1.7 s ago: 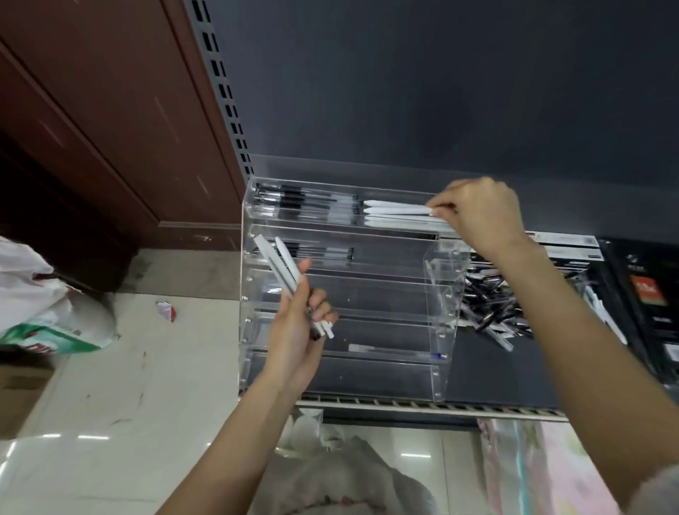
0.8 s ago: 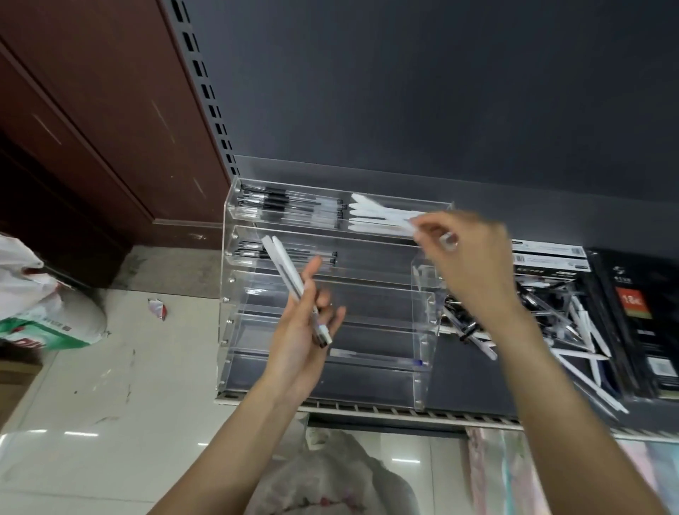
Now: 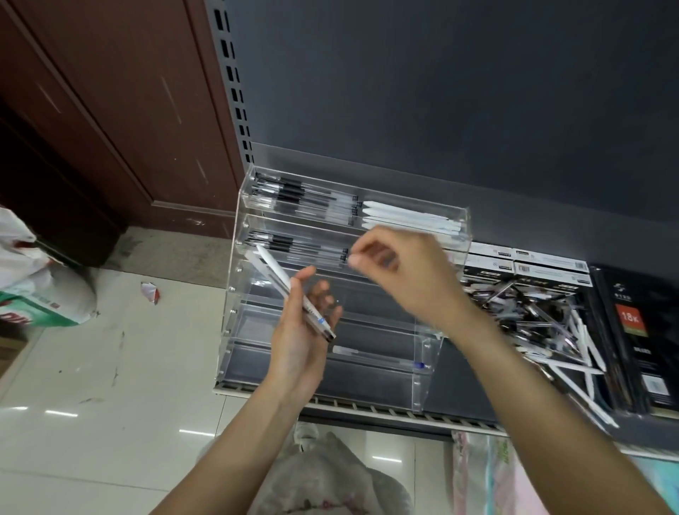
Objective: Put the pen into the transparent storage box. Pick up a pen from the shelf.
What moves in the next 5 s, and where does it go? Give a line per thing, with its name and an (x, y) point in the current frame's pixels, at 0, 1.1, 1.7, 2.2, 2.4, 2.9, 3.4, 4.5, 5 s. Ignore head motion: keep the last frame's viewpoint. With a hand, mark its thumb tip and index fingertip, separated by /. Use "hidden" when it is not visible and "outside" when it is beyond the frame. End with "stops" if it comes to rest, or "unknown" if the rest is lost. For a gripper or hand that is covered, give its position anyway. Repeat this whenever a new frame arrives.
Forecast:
white pen: (294, 290) (405, 211) stops
clear pen with frosted cap: (290, 296) (305, 297) (374, 332) (379, 355) (378, 356) (370, 348) stops
left hand: (300, 274)/(323, 268) (335, 284)/(349, 296) (343, 342)/(314, 351) (344, 355)/(350, 338) (354, 363)/(359, 333) (471, 384)/(501, 366) (460, 335)/(482, 303) (478, 315)/(491, 309) (543, 287)/(542, 295)
right hand: (353, 257)/(352, 255) (437, 208)/(437, 204) (417, 346)/(418, 339) (432, 378)/(420, 377) (417, 381)/(409, 364) (535, 439)/(529, 415) (548, 400)/(542, 380) (546, 379)/(540, 360) (551, 368)/(548, 351)

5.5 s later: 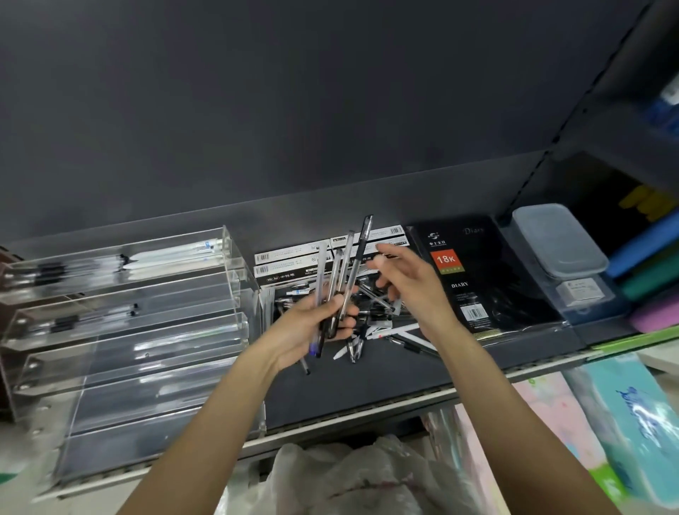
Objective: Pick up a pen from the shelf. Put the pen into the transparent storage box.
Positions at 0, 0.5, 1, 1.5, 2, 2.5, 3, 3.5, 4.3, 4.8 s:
clear pen with blue end: (318, 299) (326, 334) (350, 333) (322, 314) (318, 316) (264, 380) (137, 466) (0, 482) (4, 424) (3, 409)
clear pen with black grip: (351, 276) (354, 316) (372, 315) (363, 284) (336, 297) (277, 353) (144, 425) (25, 444) (94, 306) (86, 317)
clear pen with black grip: (339, 285) (345, 321) (362, 318) (360, 290) (331, 303) (274, 362) (130, 445) outside (2, 409) (3, 391)
clear pen with black grip: (329, 301) (337, 328) (358, 337) (344, 298) (327, 306) (274, 367) (147, 445) (28, 460) (25, 411) (28, 395)
left hand: (342, 299)/(357, 292) (350, 332)/(368, 328) (355, 360)/(365, 360) (348, 305)/(356, 289) (341, 311)/(335, 297) (284, 357)/(302, 343) (131, 445)/(164, 448) (1, 459)/(14, 450) outside/(17, 393) outside/(29, 374)
right hand: (376, 259)/(373, 247) (355, 288)/(363, 250) (373, 282)/(370, 280) (397, 304)/(393, 297) (365, 321)/(362, 324) (317, 376)/(313, 382) (180, 429)/(182, 435) (45, 456)/(34, 448) (133, 303)/(104, 301) (20, 395)/(21, 385)

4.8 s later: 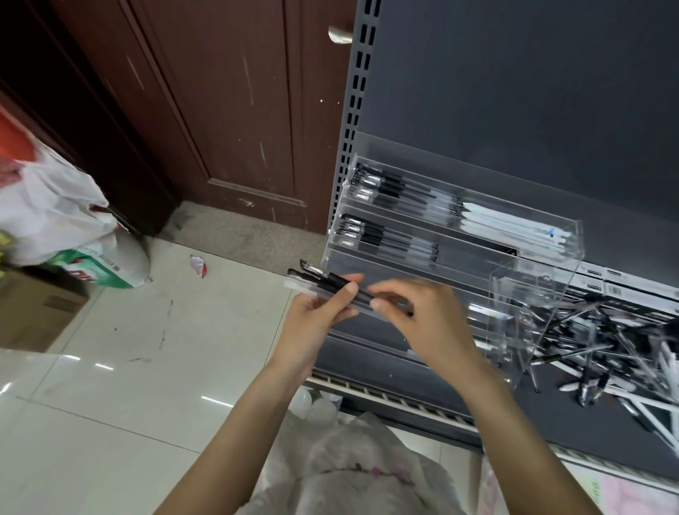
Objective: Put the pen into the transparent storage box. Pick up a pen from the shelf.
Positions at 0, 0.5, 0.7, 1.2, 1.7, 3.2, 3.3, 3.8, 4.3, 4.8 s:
clear pen with blue end: (337, 301) (322, 308) (335, 313) (342, 308) (339, 314) (455, 358) (455, 356) stops
clear pen with black grip: (350, 287) (392, 227) (389, 229) (389, 236) (389, 236) hidden hidden hidden hidden hidden
clear pen with black grip: (339, 292) (326, 300) (341, 305) (348, 301) (393, 234) (383, 234) (383, 234) hidden hidden hidden
left hand: (353, 285)/(364, 279) (331, 294)/(334, 292) (343, 300)/(341, 303) (355, 300)/(352, 300) (349, 300)/(344, 297) (413, 347)/(418, 335) (413, 345)/(420, 331) (602, 445)/(605, 426) (632, 429)/(653, 390) (608, 429)/(629, 419)
right hand: (370, 301)/(363, 289) (433, 241)/(431, 237) (416, 240)/(415, 238) (375, 325)/(369, 316) (419, 240)/(415, 237) (486, 388)/(475, 372) (491, 377)/(483, 366) (678, 490)/(675, 466) (646, 477)/(658, 448) (674, 476)/(671, 460)

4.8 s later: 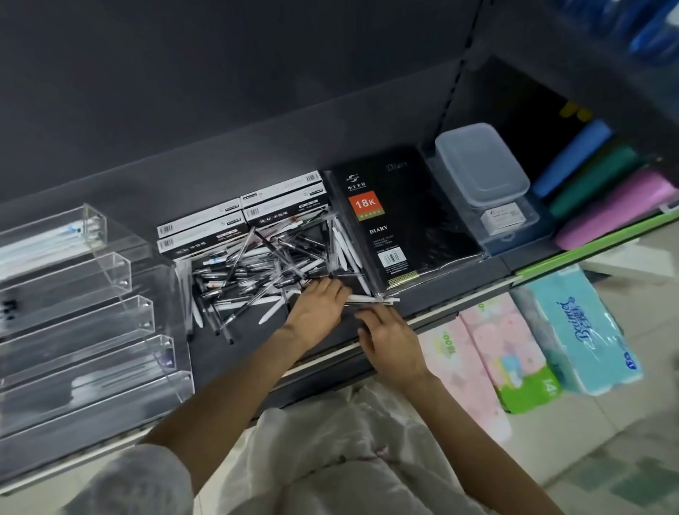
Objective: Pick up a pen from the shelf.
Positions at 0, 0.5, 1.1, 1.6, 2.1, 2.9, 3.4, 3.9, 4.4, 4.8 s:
white retractable pen: (363, 299) (352, 305) (306, 267) (287, 298) (283, 290) (253, 268) (254, 273) (283, 289) (268, 303) (131, 380)
white pen with red mark: hidden (342, 296) (295, 242) (291, 252) (303, 254) (247, 272) (249, 286) (275, 291) (261, 309) (127, 387)
clear pen with black grip: hidden hidden (293, 274) (278, 292) (268, 286) (237, 274) (248, 294) (306, 290) (269, 292) (128, 365)
left hand: (328, 321)/(338, 302) (327, 303)/(349, 289) (310, 251)/(333, 233) (301, 281)/(325, 265) (286, 272)/(306, 252) (245, 253)/(249, 229) (255, 268)/(252, 248) (285, 277)/(297, 255) (266, 290)/(269, 272) (128, 366)/(132, 354)
right hand: (364, 330)/(360, 318) (392, 296)/(380, 289) (349, 244)/(338, 236) (287, 238)/(284, 218) (308, 233)/(309, 209) (277, 290)/(277, 286) (283, 308)/(289, 304) (319, 247)/(302, 229) (263, 270)/(271, 253) (168, 372)/(168, 365)

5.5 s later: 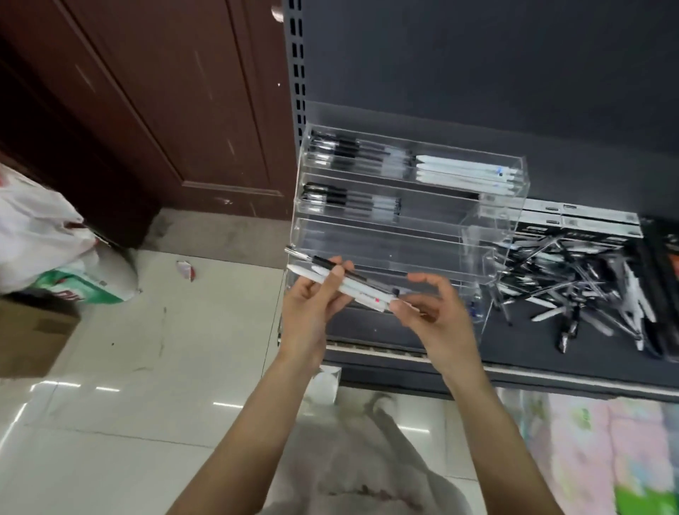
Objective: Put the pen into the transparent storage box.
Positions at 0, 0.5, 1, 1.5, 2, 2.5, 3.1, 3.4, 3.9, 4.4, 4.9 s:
white retractable pen: (366, 289) (492, 154) (460, 160) (461, 158) (450, 161) (465, 162) (465, 162) (465, 162) (465, 162) hidden hidden
white pen with red mark: (339, 289) (355, 242) (380, 230) (388, 232) (388, 236) (379, 258) (318, 270) (320, 261) (423, 204) (478, 160) (463, 164)
clear pen with black grip: (342, 271) (359, 224) (387, 210) (395, 212) (394, 216) (386, 239) (354, 197) (351, 194) (353, 188) hidden hidden
left hand: (339, 270)/(344, 262) (354, 225)/(360, 217) (384, 210)/(387, 208) (390, 213)/(397, 205) (390, 215)/(394, 208) (388, 242)/(393, 233) (312, 255)/(320, 251) (311, 248)/(322, 244) (379, 223)/(382, 210) (418, 179)/(424, 166) (422, 179)/(423, 168)
right hand: (389, 302)/(404, 278) (535, 168)/(527, 166) (499, 172)/(491, 170) (487, 174)/(475, 174) (465, 172)/(446, 168) (403, 264)/(407, 255) (371, 198)/(369, 199) (377, 194)/(372, 193) (447, 229)/(448, 225) (518, 169)/(522, 162) (503, 170)/(496, 166)

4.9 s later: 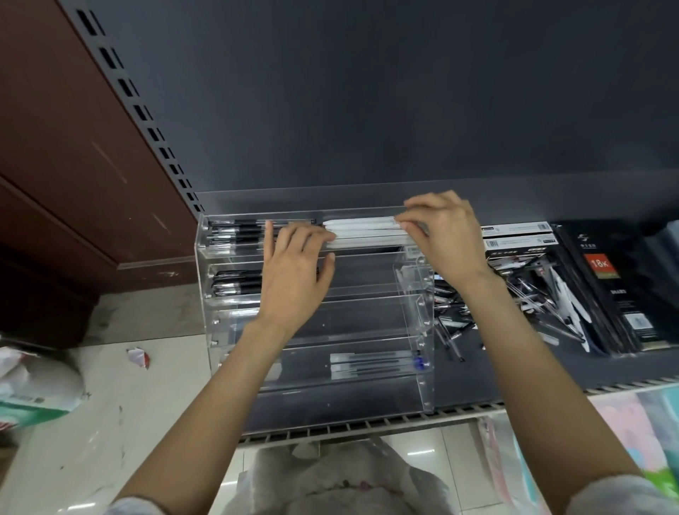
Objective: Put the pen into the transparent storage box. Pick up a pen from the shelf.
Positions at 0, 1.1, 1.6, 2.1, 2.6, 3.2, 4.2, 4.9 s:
bunch of black and clear pens: hidden hidden hidden (482, 304) (496, 299) (520, 245) (559, 317) (564, 326)
left hand: (329, 250)/(330, 236) (527, 343)/(489, 292) (492, 333)/(492, 304) (494, 322)/(481, 295) (514, 306)/(495, 285) (528, 237)/(526, 245) (573, 302)/(579, 314) (582, 315)/(581, 322)
right hand: (405, 222)/(399, 219) (550, 370)/(553, 340) (552, 354)/(544, 325) (552, 348)/(543, 318) (559, 344)/(556, 311) (553, 328)/(547, 312) (571, 277)/(554, 257) (571, 276)/(555, 277)

